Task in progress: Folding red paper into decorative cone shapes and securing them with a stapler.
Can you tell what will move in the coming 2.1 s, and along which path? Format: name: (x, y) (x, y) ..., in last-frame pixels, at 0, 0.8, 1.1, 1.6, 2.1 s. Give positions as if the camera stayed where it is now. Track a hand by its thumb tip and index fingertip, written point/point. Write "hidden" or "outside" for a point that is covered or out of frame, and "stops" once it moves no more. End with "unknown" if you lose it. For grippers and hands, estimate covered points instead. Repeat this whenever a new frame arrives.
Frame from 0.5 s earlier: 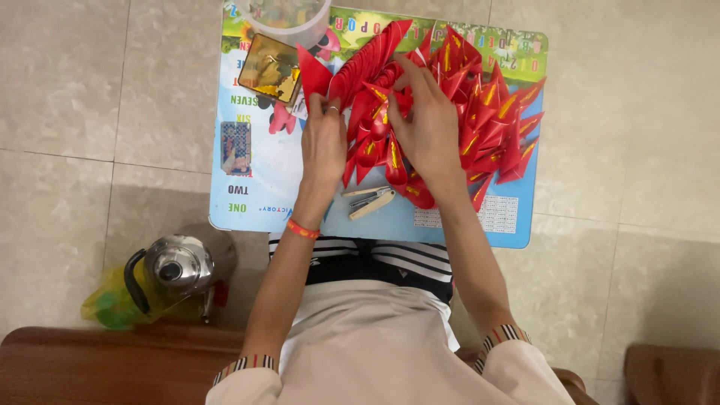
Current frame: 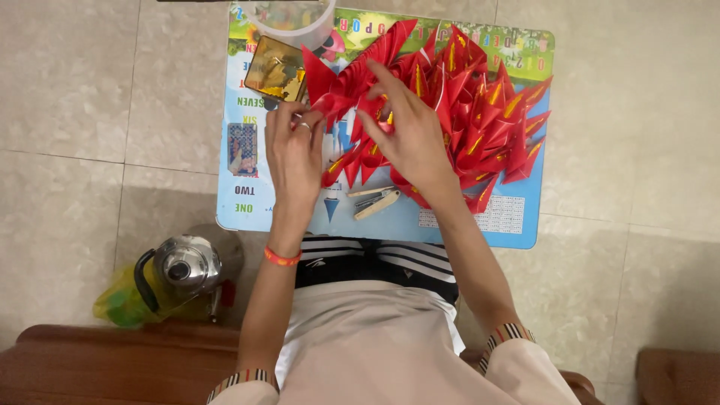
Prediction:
red folded paper cone: (317, 77) (274, 103) (236, 122) (237, 115) (260, 109)
left hand: (324, 126)/(319, 117) (286, 135)/(261, 103) (247, 150)/(244, 134) (236, 142)/(248, 137) (248, 138)/(257, 124)
right hand: (363, 111)/(378, 58) (278, 115)/(276, 58) (238, 21)/(264, 32) (240, 17)/(273, 37) (287, 1)/(285, 24)

